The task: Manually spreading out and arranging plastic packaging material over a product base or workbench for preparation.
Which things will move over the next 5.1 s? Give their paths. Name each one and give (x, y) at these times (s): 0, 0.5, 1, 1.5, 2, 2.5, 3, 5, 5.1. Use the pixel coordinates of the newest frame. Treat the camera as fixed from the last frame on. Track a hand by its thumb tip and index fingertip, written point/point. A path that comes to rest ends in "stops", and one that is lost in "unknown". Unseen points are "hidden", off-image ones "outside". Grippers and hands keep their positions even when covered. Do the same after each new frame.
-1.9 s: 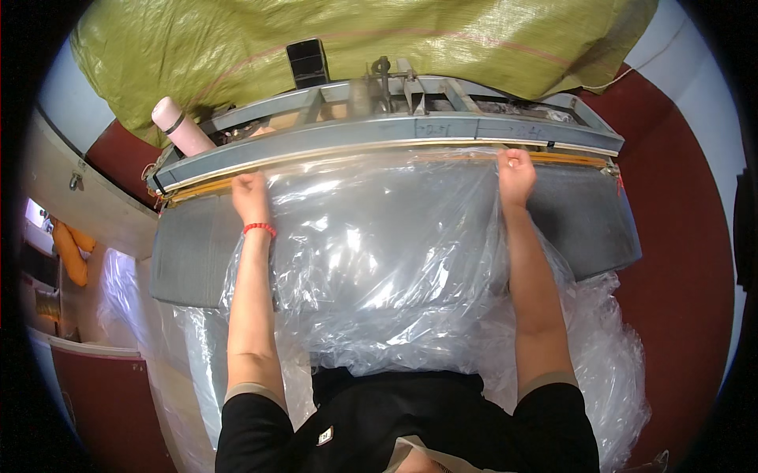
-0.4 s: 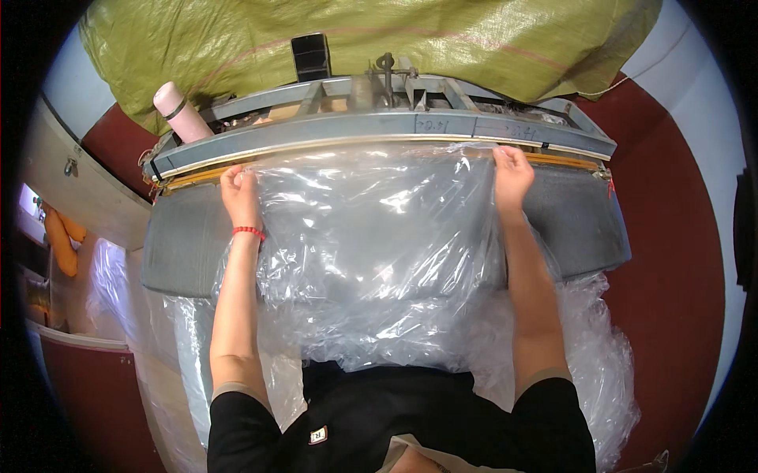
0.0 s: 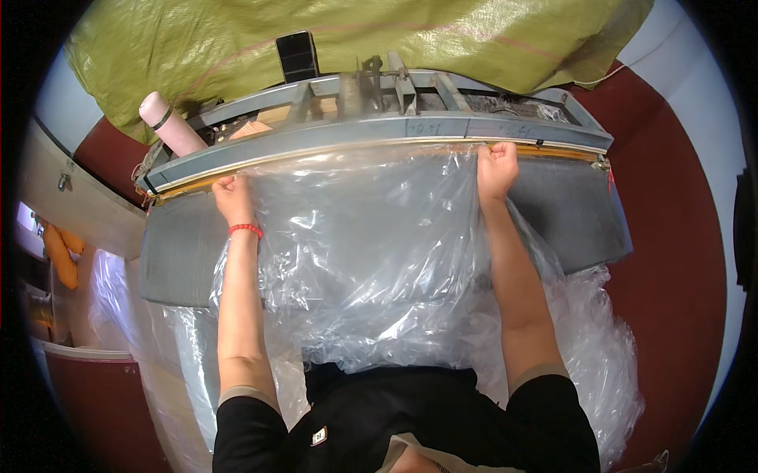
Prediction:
clear plastic sheet: (367, 248) (363, 265) (352, 309) (343, 338) (356, 335) (380, 325) (406, 270) (476, 274) (471, 275)
left hand: (241, 172)/(235, 176) (240, 200)/(235, 203) (271, 238)/(281, 233) (291, 282)/(305, 260) (286, 281)/(296, 261) (225, 343)/(226, 342) (218, 261)/(200, 250) (291, 236)/(302, 236) (280, 226)/(290, 227)
right hand: (483, 146)/(493, 150) (479, 165)/(489, 166) (497, 272)/(504, 265) (310, 237)/(307, 237) (385, 226)/(377, 232) (560, 150)/(551, 150) (602, 194)/(601, 191) (651, 142)/(646, 145) (647, 140)/(642, 144)

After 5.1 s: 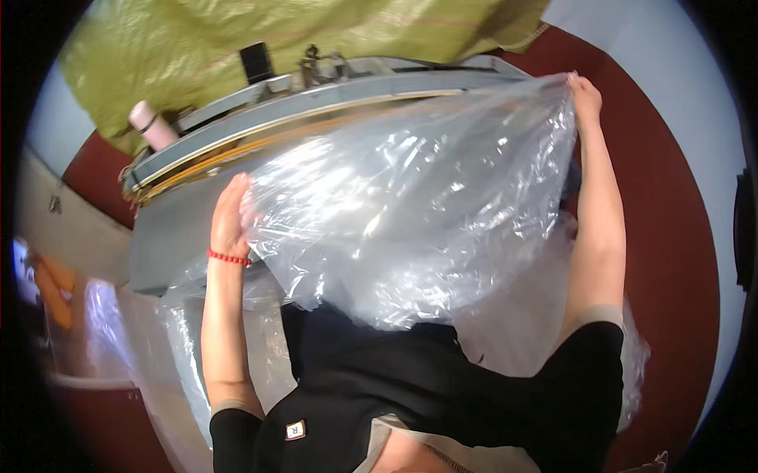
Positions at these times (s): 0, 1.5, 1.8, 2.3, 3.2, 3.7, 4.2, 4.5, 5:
clear plastic sheet: (415, 207) (376, 197) (389, 243) (430, 267) (256, 223) (234, 284) (273, 249) (299, 266) (295, 263)
left hand: (248, 179)/(257, 181) (130, 238)/(130, 230) (249, 359)/(251, 354) (241, 339)/(215, 322) (82, 279)/(58, 288) (63, 300)/(63, 307) (131, 254)/(115, 235) (175, 274)/(151, 254) (124, 287)/(123, 287)
right hand: (571, 76)/(569, 82) (523, 49)/(519, 53) (624, 99)/(624, 93) (664, 127)/(659, 125) (588, 125)/(589, 132) (599, 156)/(595, 161) (599, 151)/(597, 160) (592, 142)/(588, 151) (571, 119)/(572, 126)

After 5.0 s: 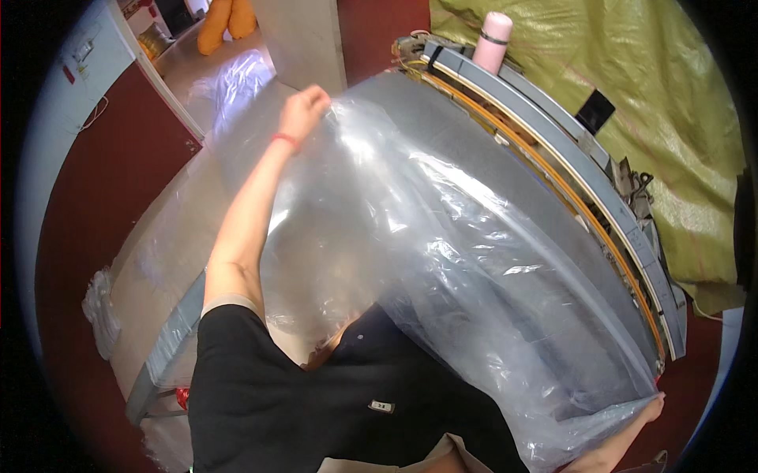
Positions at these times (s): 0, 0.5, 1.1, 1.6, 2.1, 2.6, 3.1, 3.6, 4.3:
clear plastic sheet: (474, 272) (473, 260) (484, 273) (478, 295) (489, 311) (462, 299) (484, 313) (471, 307) (549, 328)
left hand: (325, 100)/(323, 99) (379, 307)/(374, 301) (403, 318)/(393, 291) (385, 305)/(382, 302) (342, 314)/(338, 304) (257, 271)/(271, 260) (369, 291)/(358, 253) (356, 247)/(359, 243) (554, 245)/(563, 148)
right hand: (663, 391)/(657, 395) (652, 338)/(650, 339) (647, 329)/(649, 331) (653, 332)/(654, 338) (652, 342)/(652, 351) (652, 338)/(652, 347) (648, 337)/(649, 344) (643, 335)/(644, 338) (620, 146)/(613, 153)

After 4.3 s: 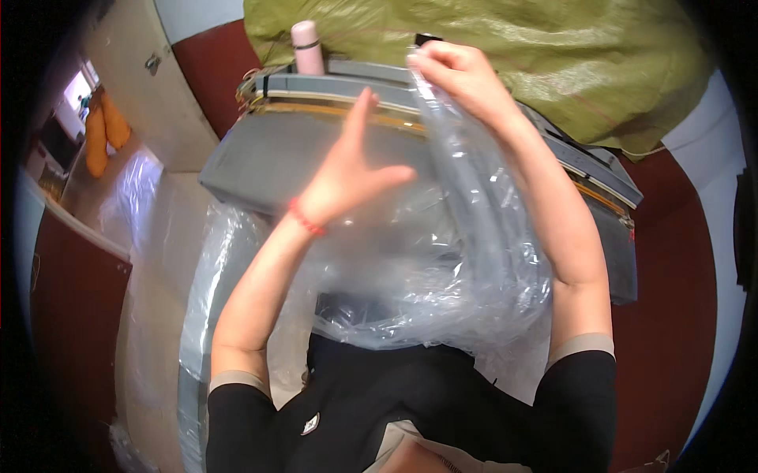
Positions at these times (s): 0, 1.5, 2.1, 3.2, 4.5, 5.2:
clear plastic sheet: (456, 248) (404, 213) (326, 291) (295, 210) (366, 230) (369, 291)
left hand: (409, 177)/(373, 98) (241, 132)/(245, 135) (105, 214)/(109, 209) (58, 169)/(63, 154) (330, 294)/(320, 244) (238, 319)/(238, 282)
right hand: (421, 64)/(424, 74) (461, 108)/(456, 94) (473, 305)/(473, 295) (548, 291)/(536, 209) (320, 125)/(306, 118) (291, 202)/(279, 173)

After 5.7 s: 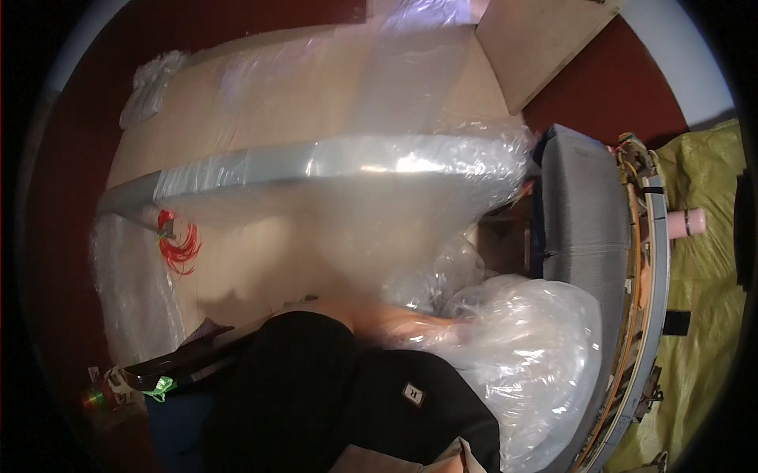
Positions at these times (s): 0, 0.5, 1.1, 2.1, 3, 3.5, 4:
clear plastic sheet: (521, 355) (526, 330) (494, 286) outside (440, 67) (477, 115) (471, 139)
left hand: (437, 264)/(465, 249) (417, 239)/(448, 242) (485, 254)/(523, 272) outside unknown
right hand: (535, 258)/(547, 230) (508, 264)/(520, 236) (493, 243)/(506, 211) (574, 275)/(583, 268) (565, 275)/(576, 266) (572, 274)/(581, 269) (573, 271)/(580, 267)

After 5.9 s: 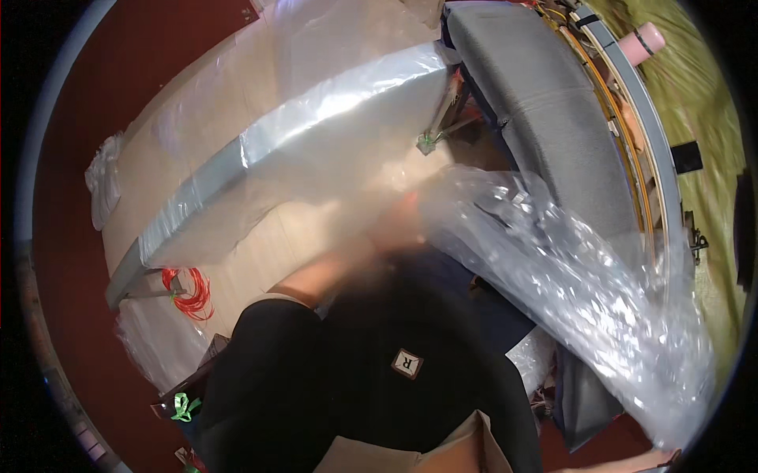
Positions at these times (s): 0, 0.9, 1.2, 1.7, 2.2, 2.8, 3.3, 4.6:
clear plastic sheet: (557, 278) (520, 288) (480, 312) (403, 163) (168, 129) (235, 213) (257, 210) (328, 192)
left hand: (423, 235)/(422, 194) (369, 95)/(375, 81) (109, 118)/(110, 112) (473, 129)/(496, 45) (39, 179)/(37, 182) (241, 166)/(231, 144) (234, 234)/(229, 232) outside

